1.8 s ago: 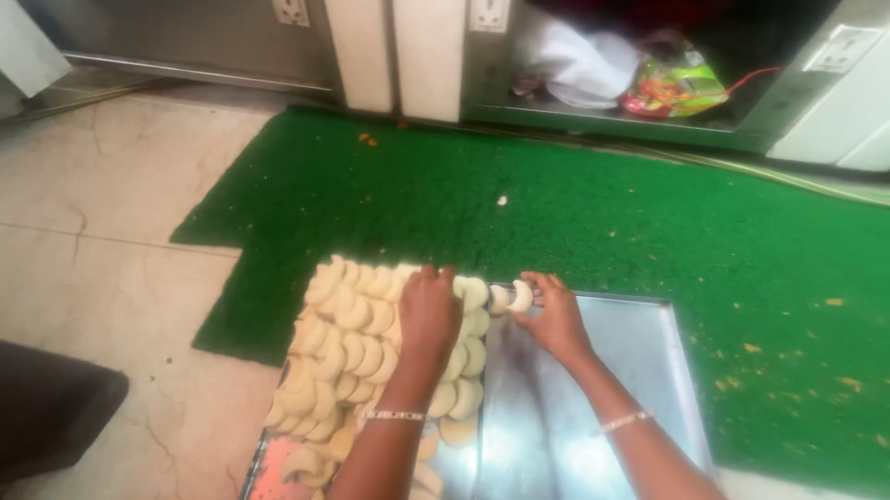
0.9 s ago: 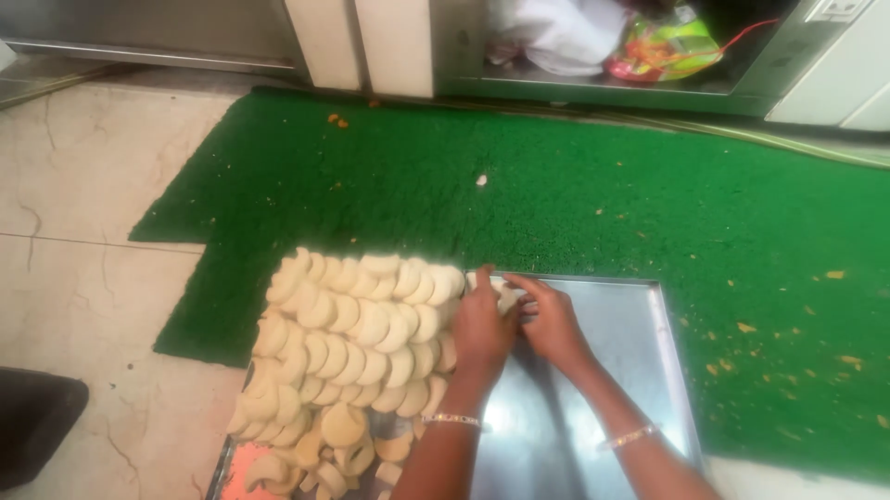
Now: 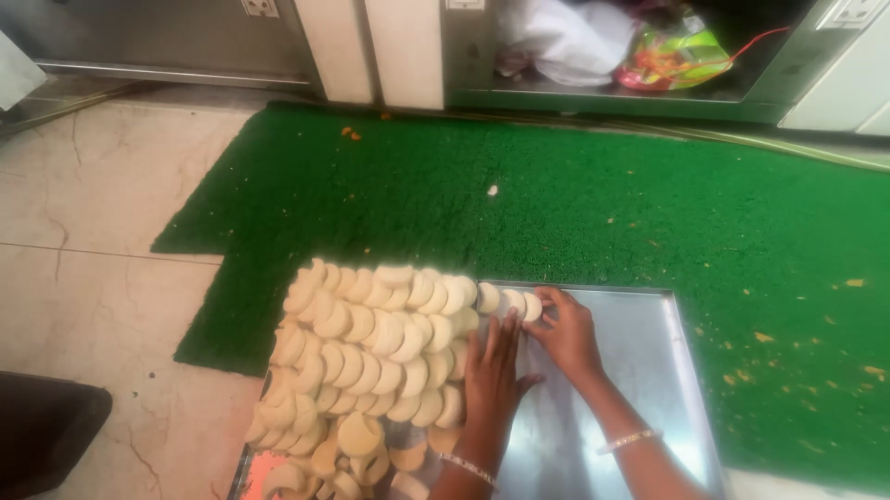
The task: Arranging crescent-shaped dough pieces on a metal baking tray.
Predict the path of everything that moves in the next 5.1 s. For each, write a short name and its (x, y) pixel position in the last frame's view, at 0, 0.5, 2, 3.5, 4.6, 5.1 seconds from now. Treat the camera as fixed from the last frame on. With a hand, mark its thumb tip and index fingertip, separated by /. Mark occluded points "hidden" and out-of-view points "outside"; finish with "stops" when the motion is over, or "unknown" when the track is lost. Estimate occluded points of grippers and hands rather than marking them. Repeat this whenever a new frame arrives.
crescent dough piece: hidden hidden hidden (394, 365) (546, 350) (541, 313)
left hand: (543, 378)/(516, 320) (541, 372)/(507, 316) (519, 365)/(510, 322) (388, 379)/(386, 326) (513, 359)/(512, 352) (511, 356)/(518, 333)
right hand: (525, 321)/(538, 291) (514, 317)/(525, 288) (498, 292)/(499, 271) (387, 381)/(388, 327) (539, 362)/(544, 327) (534, 327)/(540, 297)

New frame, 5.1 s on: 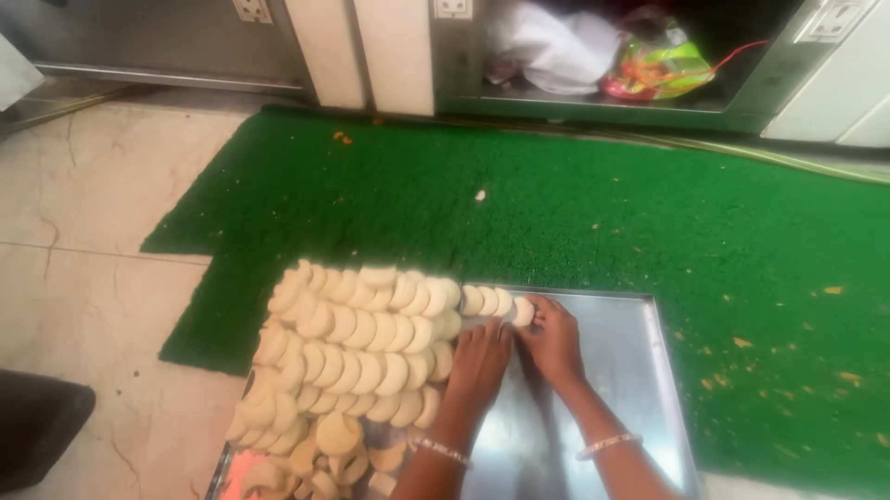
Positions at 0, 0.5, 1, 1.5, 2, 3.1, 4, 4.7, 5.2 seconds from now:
crescent dough piece: hidden (505, 342) (513, 333) (538, 329) (559, 319) (542, 304) stops
crescent dough piece: hidden hidden hidden hidden hidden hidden hidden (434, 339) (394, 374)
left hand: (495, 353)/(502, 331) (497, 367)/(494, 327) (503, 350)/(502, 314) (498, 356)/(513, 310) (507, 340)/(527, 308) (515, 361)/(517, 311) (435, 376)/(430, 347) (416, 377)/(396, 325) (377, 409)/(365, 366)
right hand: (517, 325)/(524, 296) (512, 319)/(526, 289) (514, 351)/(527, 313) (529, 344)/(540, 311) (552, 335)/(561, 301) (532, 323)/(554, 286) (444, 362)/(449, 338) (419, 364)/(420, 324) (388, 382)/(403, 352)

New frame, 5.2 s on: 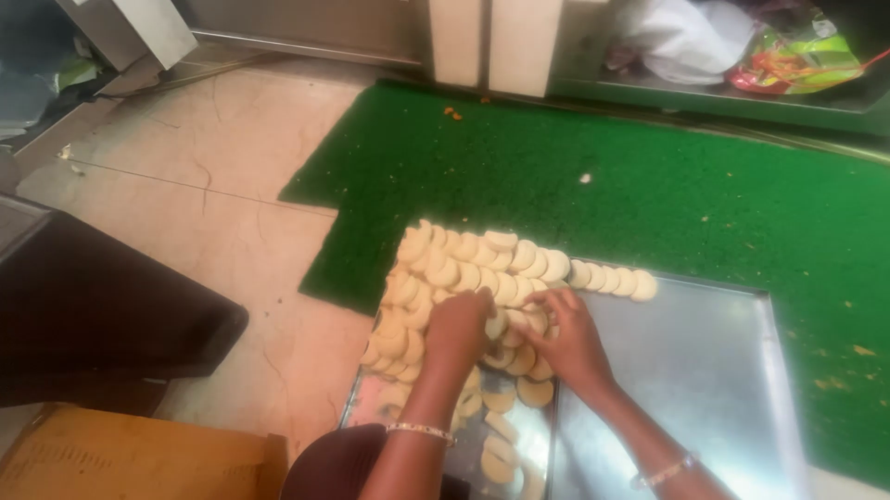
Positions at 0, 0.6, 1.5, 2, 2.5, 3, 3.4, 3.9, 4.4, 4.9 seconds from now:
crescent dough piece: (519, 322) (522, 308) (591, 296) (671, 315) (657, 291) stops
crescent dough piece: (495, 324) (492, 315) (501, 306) (631, 400) (612, 378) (647, 341) (679, 321) (679, 296) stops
left hand: (494, 353)/(487, 314) (494, 334)/(488, 295) (516, 329)/(515, 280) (629, 410)/(642, 377) (613, 385)/(628, 350) (646, 345)/(654, 316) (666, 339)/(677, 304) (656, 340)/(672, 308) (675, 353)/(664, 296) (674, 355)/(674, 300)
right hand: (515, 328)/(529, 304) (505, 334)/(512, 279) (576, 310)/(602, 276) (663, 327)/(687, 299) (652, 302)/(671, 273) (663, 351)/(675, 310) (685, 328)/(699, 300) (688, 305)/(702, 275) stops

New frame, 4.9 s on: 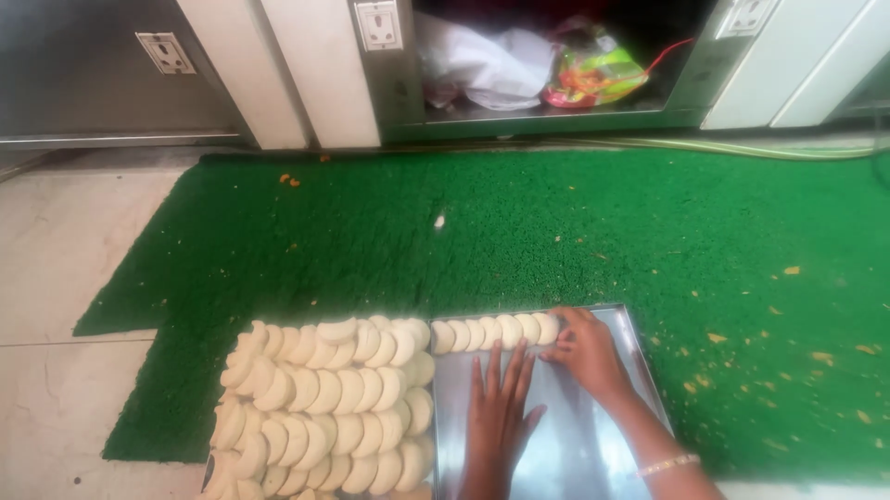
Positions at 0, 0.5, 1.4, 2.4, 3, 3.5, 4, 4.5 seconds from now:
crescent dough piece: hidden hidden (297, 469) (319, 452) (512, 415) (538, 397) (572, 362) (569, 330)
crescent dough piece: hidden hidden (254, 461) (284, 457) (385, 484) (508, 419) (535, 408) (551, 392)
left hand: (545, 407)/(528, 349) (475, 413)/(459, 359) (252, 489)/(223, 460) (293, 488)/(265, 446) outside/(393, 460) (494, 432)/(500, 401) (525, 422)/(537, 391) (551, 404)/(562, 366)
right hand: (542, 354)/(549, 312) (502, 385)/(503, 373) outside/(259, 466) outside/(289, 444) (489, 447)/(510, 401) (530, 427)/(545, 373) (565, 390)/(576, 350) (565, 354)/(572, 318)

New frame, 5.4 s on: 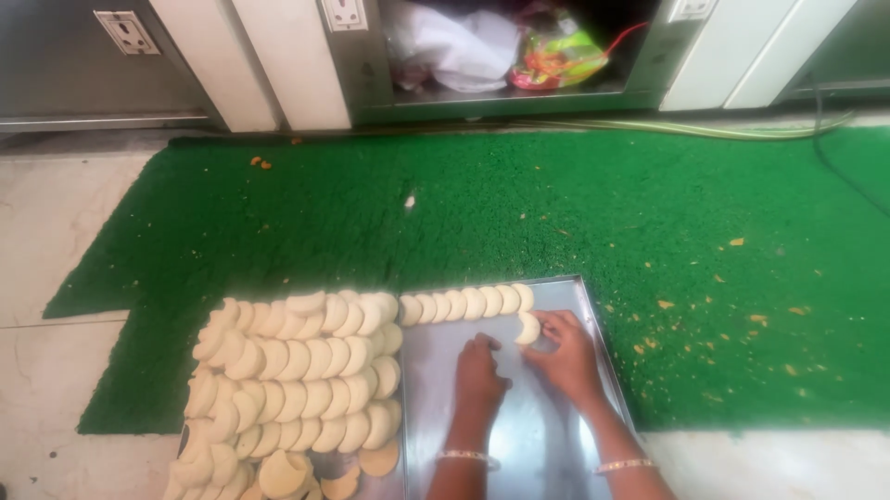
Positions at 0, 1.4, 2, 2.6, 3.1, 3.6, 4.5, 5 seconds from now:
crescent dough piece: (528, 328) (538, 297) stops
crescent dough piece: hidden hidden hidden hidden (353, 319) (358, 314) (534, 342) (547, 333)
left hand: (509, 386)/(495, 349) (522, 362)/(530, 310) (484, 370)/(488, 332) (339, 373)/(302, 322) (291, 326)/(301, 285) (298, 327)/(297, 299) (511, 358)/(523, 339) (508, 358)/(517, 332)
right hand: (521, 348)/(531, 314) (538, 310)/(541, 282) (515, 340)/(532, 311) (377, 351)/(376, 330) (350, 334)/(341, 303) (353, 334)/(355, 293) (544, 356)/(536, 326) (541, 348)/(548, 320)

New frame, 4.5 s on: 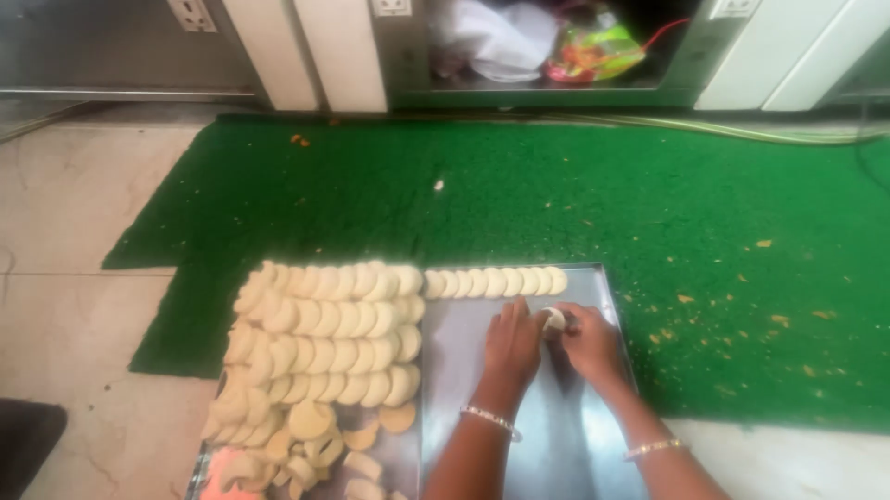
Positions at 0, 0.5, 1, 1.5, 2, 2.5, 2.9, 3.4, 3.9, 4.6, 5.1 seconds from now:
crescent dough piece: (555, 319) (568, 310) (580, 304) (579, 292) (576, 278) stops
crescent dough piece: hidden hidden hidden hidden (536, 327) (536, 327) (537, 324) (558, 317) (599, 295) (592, 272) (593, 270)
left hand: (532, 331)/(545, 315) (528, 333)/(538, 309) (528, 351)/(538, 308) (527, 356)/(531, 306) (525, 354)/(522, 318) (520, 350)/(521, 321) (521, 344)/(516, 324) (519, 350)/(517, 323) (519, 351)/(516, 315) (542, 361)/(545, 302) (536, 361)/(581, 295)
right hand: (564, 334)/(558, 306) (562, 323)/(570, 298) (570, 315)/(589, 306) (566, 306)/(586, 300) (573, 302)/(586, 284) (570, 307)/(580, 291) (533, 324)/(559, 306) (540, 326)/(562, 311) (587, 310)/(591, 305) (569, 310)/(589, 288) (564, 316)/(591, 291)

